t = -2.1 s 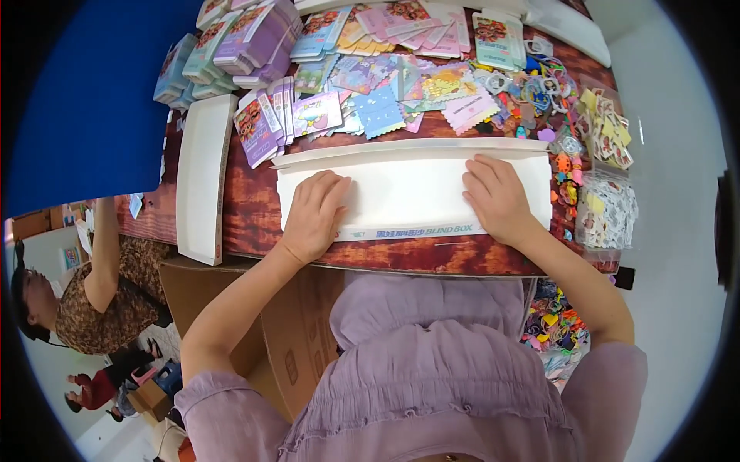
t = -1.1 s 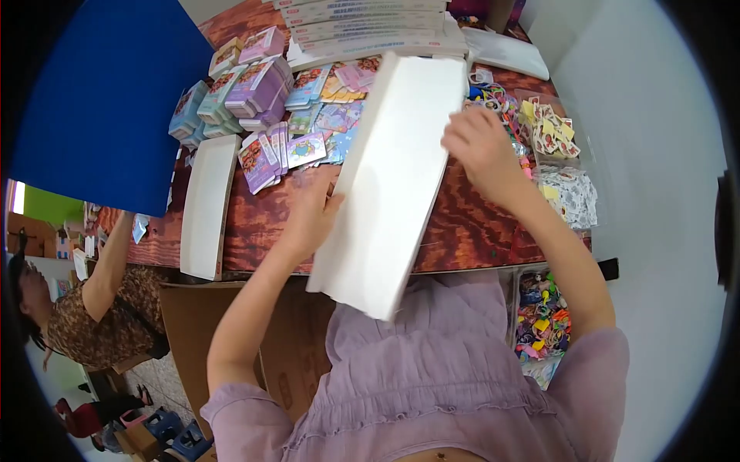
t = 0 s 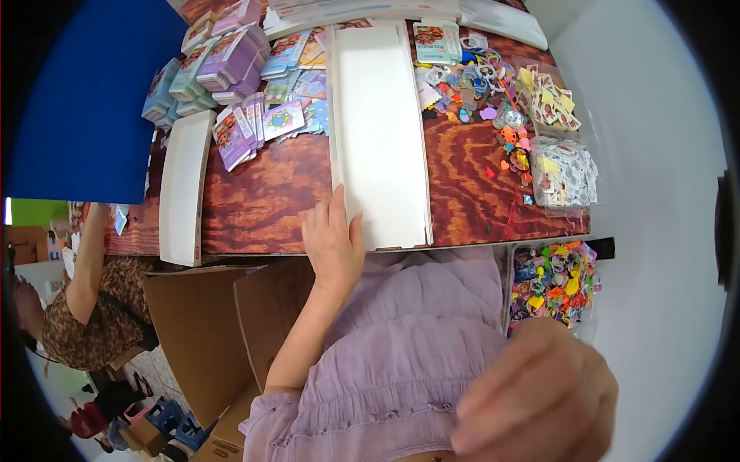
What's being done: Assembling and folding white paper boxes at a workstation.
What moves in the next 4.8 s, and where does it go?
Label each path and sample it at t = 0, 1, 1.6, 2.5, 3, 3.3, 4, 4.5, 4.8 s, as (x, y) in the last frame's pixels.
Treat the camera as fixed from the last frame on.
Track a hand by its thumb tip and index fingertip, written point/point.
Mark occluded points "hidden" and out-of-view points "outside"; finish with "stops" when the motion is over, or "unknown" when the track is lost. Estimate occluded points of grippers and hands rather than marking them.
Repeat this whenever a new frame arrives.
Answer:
white paper box tray: (379, 133) (387, 138) (386, 141) (385, 144) (385, 140) (384, 138) (385, 141) (393, 141) (393, 144)
left hand: (354, 216)/(340, 187) (340, 217)/(349, 206) (359, 231)/(360, 225) (362, 240)/(365, 236) (366, 253)/(368, 236) (373, 239)/(368, 225) (372, 244)/(374, 240) (363, 225)/(358, 204) (365, 223)/(366, 222)
right hand: outside (441, 206)/(440, 202) (435, 222)/(432, 217) (437, 249)/(424, 230) (428, 239)/(428, 230) (422, 230)/(422, 220) (416, 237)/(411, 234) (403, 253)/(396, 248) (396, 256)/(380, 250)

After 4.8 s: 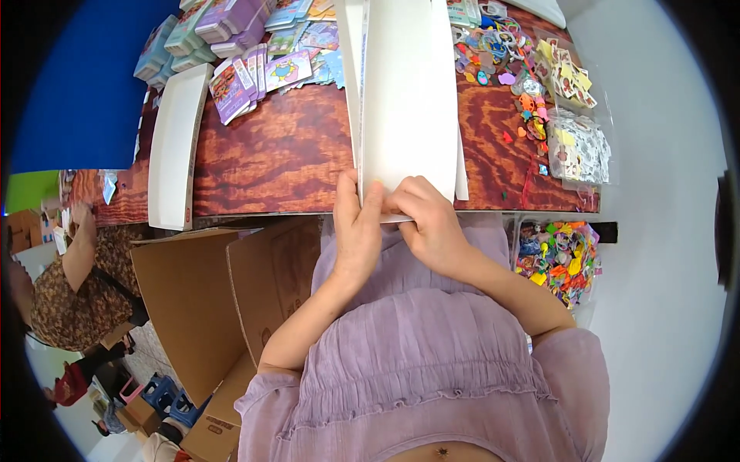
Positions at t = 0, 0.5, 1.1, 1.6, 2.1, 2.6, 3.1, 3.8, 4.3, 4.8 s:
white paper box tray: (407, 98) (411, 97) (393, 85) (395, 85) (401, 84) (406, 82) (437, 181) (410, 119) (407, 128) (406, 129)
left hand: (374, 181)/(374, 180) (357, 184)/(367, 184) (338, 173)/(345, 166) (337, 172)/(347, 173) (339, 169)/(349, 169) (345, 172)/(358, 169) (319, 150)/(333, 133) (350, 181)/(369, 155) (353, 211)/(366, 197) (357, 230)/(374, 213)
right hand: (405, 219)/(389, 211) (397, 223)/(379, 220) (422, 196)/(418, 185) (422, 204)/(418, 199) (420, 201)/(415, 194) (374, 210)/(372, 205) (511, 106)/(508, 92) (445, 127)/(448, 93) (471, 213)/(465, 202) (467, 211)/(457, 200)

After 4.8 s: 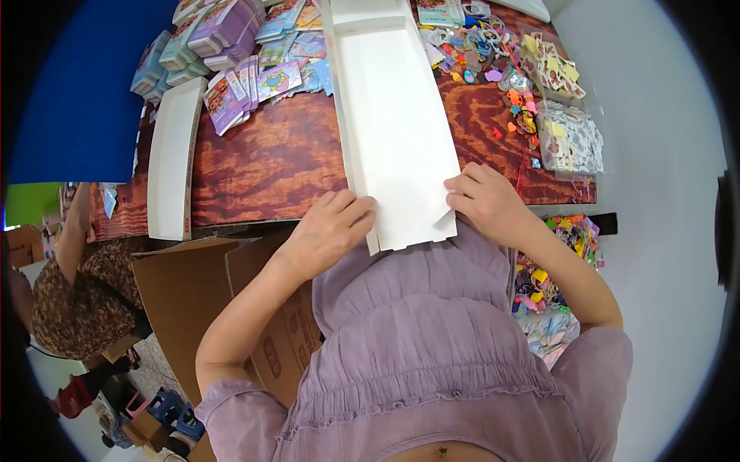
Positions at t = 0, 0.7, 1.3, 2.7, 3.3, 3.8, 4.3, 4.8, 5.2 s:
white paper box tray: (395, 132) (395, 128) (398, 125) (393, 117) (395, 120) (396, 118) (394, 112) stops
left hand: (353, 234)/(369, 216) (353, 233)/(362, 224) (351, 235)/(367, 223) (373, 212)/(382, 200) (374, 215)/(382, 200) (381, 228)/(392, 203) (372, 203)/(369, 172) (381, 203)/(378, 177) (384, 203)/(374, 178)
right hand: (461, 209)/(450, 199) (452, 206)/(432, 192) (425, 223)/(390, 210) (440, 202)/(439, 194) (458, 228)/(442, 199) (445, 207)/(441, 197) (441, 181)/(434, 170) (437, 198)/(432, 164) (441, 199)/(437, 164)

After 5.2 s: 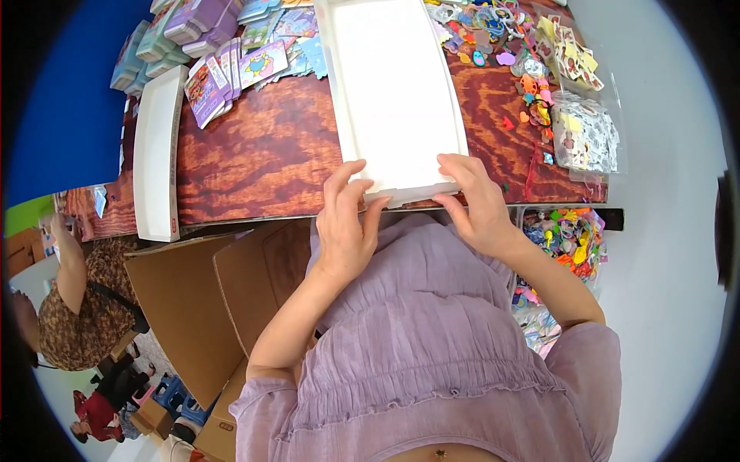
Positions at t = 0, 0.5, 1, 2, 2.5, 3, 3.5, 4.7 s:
white paper box tray: (391, 96) (394, 97) (397, 96) (379, 77) (387, 66) (371, 65) (401, 47) (322, 85)
left hand: (381, 198)/(368, 173) (375, 207)/(384, 192) (382, 207)/(387, 201) (348, 178)/(365, 169) (330, 159)/(347, 157) (321, 155)/(343, 156) (334, 159)/(349, 158) (278, 123)/(306, 101)
right hand: (443, 194)/(440, 158) (439, 185)/(432, 174) (419, 199)/(414, 198) (391, 213)/(376, 203) (386, 206)/(377, 190) (420, 175)/(409, 168) (399, 193)/(396, 182) (415, 225)/(413, 219)

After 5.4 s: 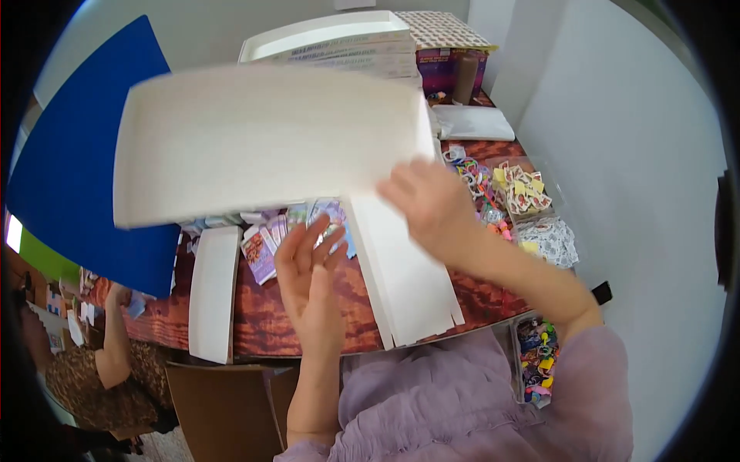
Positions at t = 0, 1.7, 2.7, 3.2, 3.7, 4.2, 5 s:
white paper box blank: (402, 263) (396, 245) (395, 252) stops
left hand: (321, 260)/(299, 221) (399, 327)/(376, 300) (377, 313)/(377, 305) (382, 330)/(389, 324) (387, 321)/(390, 317) (383, 326)/(391, 318) (389, 321)/(391, 315)
right hand: (398, 202)/(386, 190) (432, 295)/(444, 265) (452, 298)/(444, 290) (439, 317)/(443, 313) (438, 309)/(436, 304) (451, 313)/(443, 306) (456, 324)/(443, 306)

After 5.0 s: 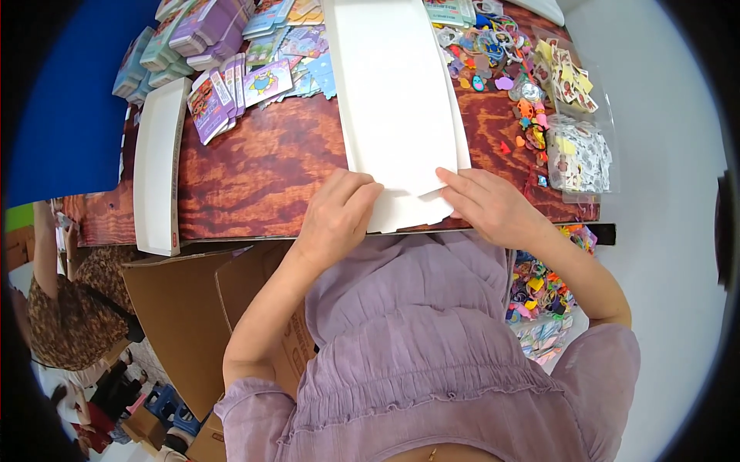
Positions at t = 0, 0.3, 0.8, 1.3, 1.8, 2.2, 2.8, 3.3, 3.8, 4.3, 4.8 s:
white paper box blank: (395, 104) (396, 95) (393, 95) (398, 119) (390, 116) (390, 114) (391, 109) (391, 112) (388, 109) (377, 116) (378, 106)
left hand: (372, 198)/(376, 189) (383, 224)/(386, 172) (356, 182)/(363, 173) (367, 220)/(380, 209) (367, 226)/(380, 216) (371, 247)/(389, 219) (376, 211)/(373, 193) (377, 226)/(383, 217) (382, 222)/(379, 222) (351, 203)/(364, 199) (341, 200)/(360, 203)
right hand: (459, 215)/(447, 189) (454, 201)/(449, 175) (455, 209)/(449, 183) (457, 231)/(448, 214) (454, 222)/(445, 208) (453, 219)/(445, 207) (434, 194)/(430, 175) (420, 222)/(415, 212) (396, 218)/(397, 215) (386, 250)/(378, 245) (379, 241)/(373, 234)

